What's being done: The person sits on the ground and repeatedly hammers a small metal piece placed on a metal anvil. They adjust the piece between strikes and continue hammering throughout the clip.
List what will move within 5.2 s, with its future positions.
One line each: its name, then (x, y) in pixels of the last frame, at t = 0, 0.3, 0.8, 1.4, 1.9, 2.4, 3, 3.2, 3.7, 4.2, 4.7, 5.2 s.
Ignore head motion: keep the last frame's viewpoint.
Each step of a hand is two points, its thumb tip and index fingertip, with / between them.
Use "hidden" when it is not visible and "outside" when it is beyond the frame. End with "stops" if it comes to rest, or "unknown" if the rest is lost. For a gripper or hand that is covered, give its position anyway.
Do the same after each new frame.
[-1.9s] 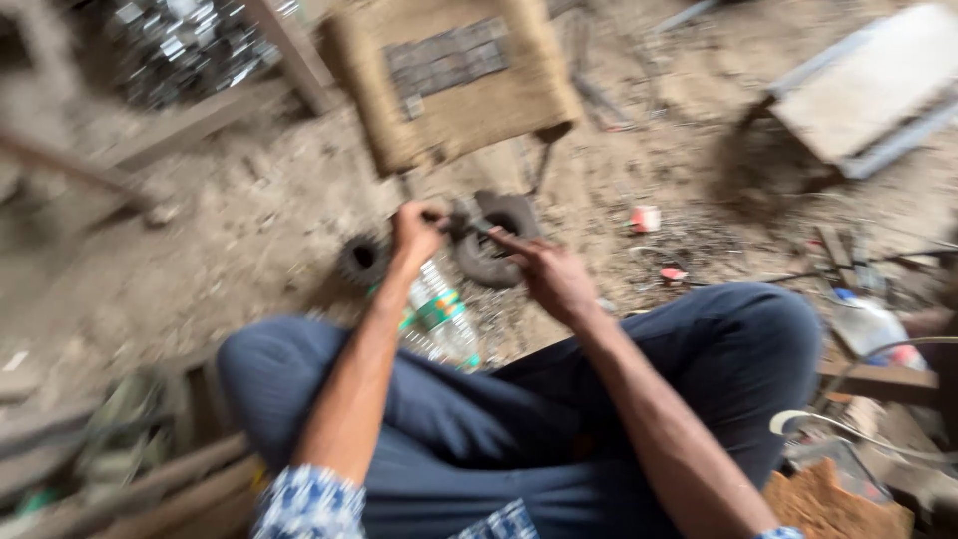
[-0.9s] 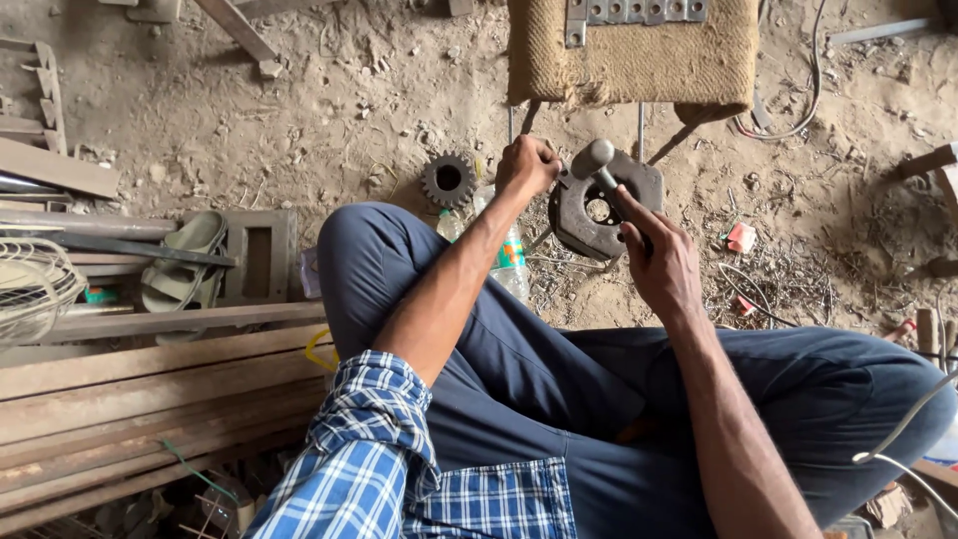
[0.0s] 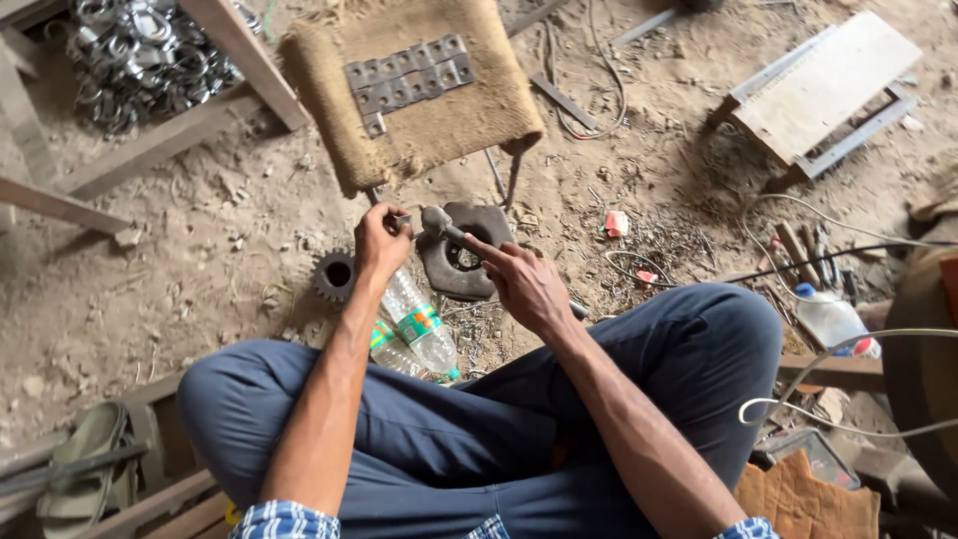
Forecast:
ball-peen hammer: (457, 235) (461, 231) (464, 217) (464, 227) (463, 223) (464, 219) (462, 216) (466, 220) (454, 229) (448, 234) (470, 229) (469, 230)
small metal plate with a hole: (407, 229) (425, 238) (431, 230) (432, 229) (428, 230) (440, 227) (441, 222) (439, 226) (432, 232) (428, 232) stops
left hand: (410, 227)/(408, 218) (433, 240)/(426, 229) (435, 232)/(428, 209) (447, 221)/(429, 207) (436, 214)/(415, 204) (435, 222)/(402, 178) (433, 224)/(401, 173) (434, 223)/(401, 177) (436, 227)/(399, 176) (431, 228)/(423, 203) (430, 238)/(429, 218) (431, 240)/(427, 230)

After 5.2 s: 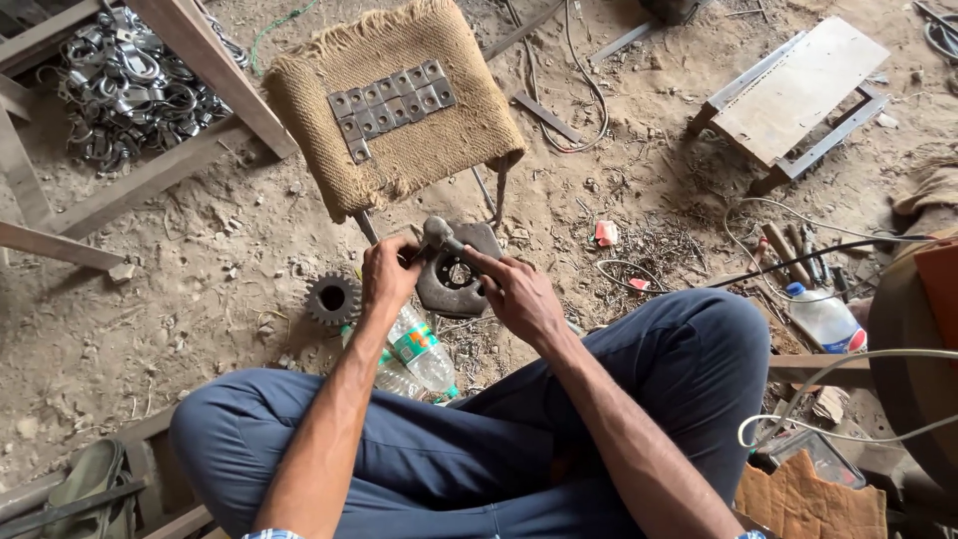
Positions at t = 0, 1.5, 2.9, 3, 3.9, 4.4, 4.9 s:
ball-peen hammer: (455, 247) (449, 243) (458, 230) (453, 227) (450, 235) stops
small metal plate with a hole: (415, 255) (424, 245) (431, 239) (429, 241) (431, 240) (434, 250) (431, 242)
left hand: (421, 259)/(416, 249) (425, 238)/(401, 217) (421, 240)/(404, 228) stops
right hand: (486, 279)/(468, 246) (477, 277)/(455, 240) (480, 264)/(462, 228) (479, 263)/(460, 227) (478, 273)/(460, 242) stops

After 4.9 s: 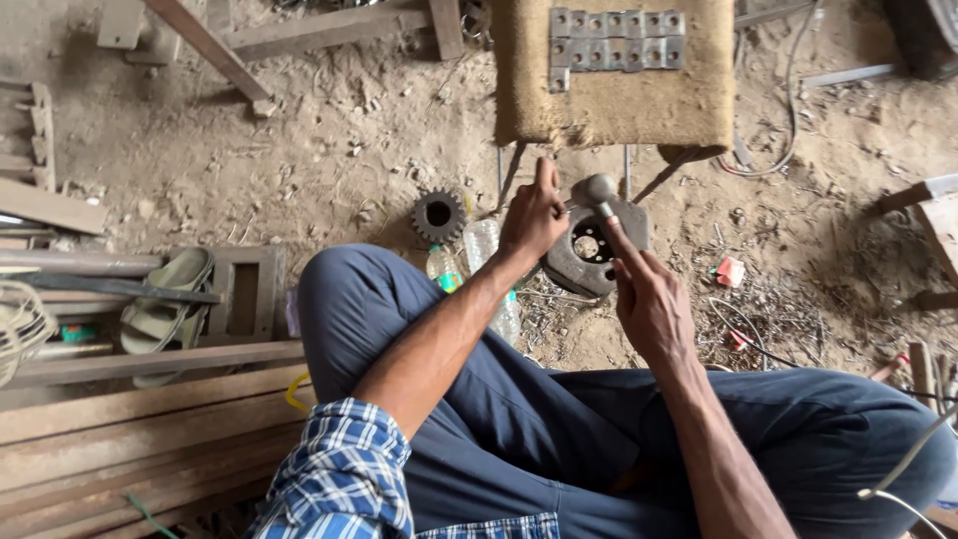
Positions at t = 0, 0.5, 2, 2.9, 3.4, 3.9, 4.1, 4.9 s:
ball-peen hammer: (606, 213) (600, 211) (632, 211) (603, 214) (612, 213) (593, 224) (600, 222) (621, 211)
small metal plate with a hole: (570, 205) (566, 209) (567, 201) (564, 208) (564, 207) (548, 212) (550, 210) (562, 207)
left hand: (560, 199)/(555, 180) (563, 200)/(557, 177) (571, 198)/(575, 183) (575, 204)/(564, 195) (575, 214)/(567, 207) (570, 218)/(557, 213) (573, 217)/(562, 206) (573, 210)/(570, 204)
right hand: (618, 260)/(614, 219) (615, 262)/(610, 218) (633, 253)/(639, 208) (617, 265)/(611, 219) (624, 268)/(620, 224) (612, 277)/(606, 225) (614, 275)/(610, 222) (626, 257)/(628, 216)

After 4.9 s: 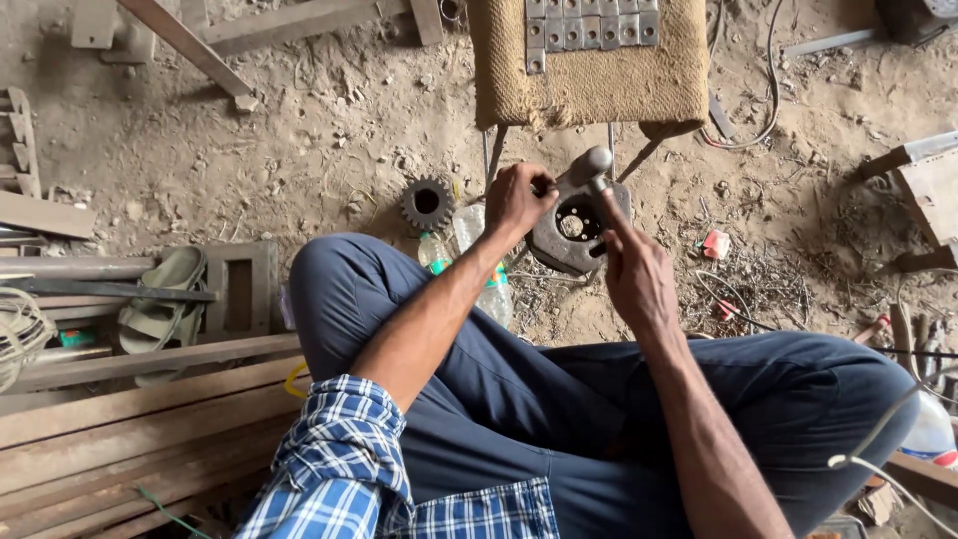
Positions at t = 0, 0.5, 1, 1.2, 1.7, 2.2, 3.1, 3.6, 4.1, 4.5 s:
ball-peen hammer: (602, 186) (614, 186) (611, 178) (577, 195) (575, 196) (589, 191) (585, 191) (581, 194) (574, 194) (585, 189)
left hand: (557, 188)/(554, 182) (560, 184)/(559, 173) (552, 186)/(543, 155) (552, 169)/(542, 155) (540, 198)/(533, 163) (548, 195)/(534, 158) (544, 182)/(538, 162) (552, 185)/(540, 163) stops
right hand: (608, 230)/(609, 190) (616, 233)/(621, 186) (615, 227)/(620, 183) (594, 243)/(586, 196) (590, 243)/(586, 197) (601, 244)/(598, 200) (603, 238)/(595, 197) (600, 241)/(591, 201) (593, 242)/(583, 205) (600, 238)/(592, 198)

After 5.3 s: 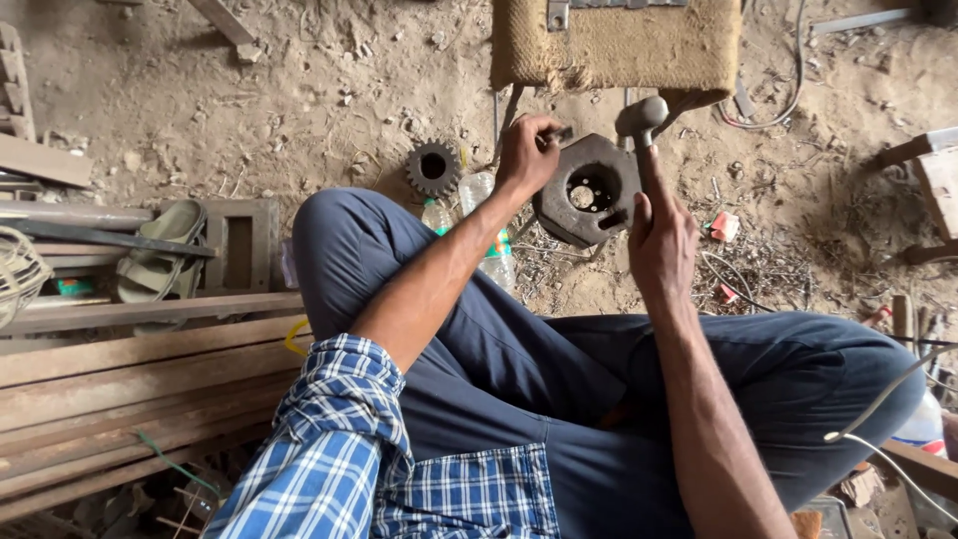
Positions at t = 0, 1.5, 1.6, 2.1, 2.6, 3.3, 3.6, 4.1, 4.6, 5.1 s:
ball-peen hammer: (645, 144) (632, 147) (635, 146) (594, 159) (617, 157) (619, 156) (619, 157) (619, 157) (617, 159) (610, 150)
small metal plate with a hole: (558, 135) (564, 156) (565, 155) (559, 154) (555, 154) (554, 154) (562, 150) (564, 156) (553, 157) (561, 162)
left hand: (564, 127)/(565, 115) (576, 157)/(569, 154) (575, 153)/(563, 145) (574, 153)/(569, 149) (554, 135)/(560, 127) (545, 149)/(535, 129) (554, 142)/(557, 127) (543, 152)/(556, 145) (537, 149)/(549, 150) (527, 132)/(536, 107)
right hand: (639, 194)/(649, 151) (633, 197)/(638, 152) (635, 196)/(640, 153) (611, 210)/(607, 163) (624, 203)/(626, 159) (623, 205)/(629, 162) (624, 205)/(628, 162) (621, 206)/(628, 161) (618, 208)/(628, 163) (612, 204)/(613, 165)

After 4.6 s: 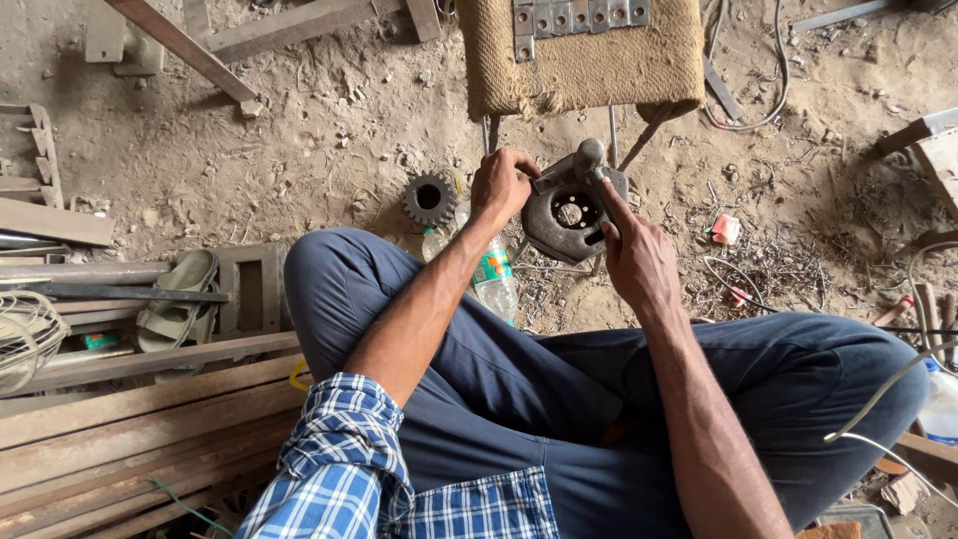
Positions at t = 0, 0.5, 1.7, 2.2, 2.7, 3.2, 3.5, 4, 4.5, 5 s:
ball-peen hammer: (597, 175) (586, 168) (597, 177) (600, 178) (594, 178) (599, 180) (597, 177) (591, 166) (576, 179) (594, 171)
small metal plate with a hole: (534, 180) (541, 184) (559, 174) (550, 178) (556, 180) (554, 180) (554, 178) (552, 175) (540, 172) (533, 160)
left hand: (523, 173)/(535, 173) (510, 158)/(516, 134) (541, 179)/(540, 170) (534, 184)/(539, 168) (547, 197)/(540, 153) (552, 199)/(535, 173) (557, 199)/(541, 171) (528, 178)/(544, 172) (558, 181)/(552, 160) (549, 150)/(542, 140)
right hand: (603, 223)/(608, 178) (595, 219)/(591, 182) (607, 229)/(610, 178) (609, 224)/(610, 179) (608, 231)/(606, 180) (606, 231)/(606, 185) (602, 226)/(603, 178) (604, 215)/(604, 167) (592, 228)/(585, 183) (601, 221)/(602, 176)

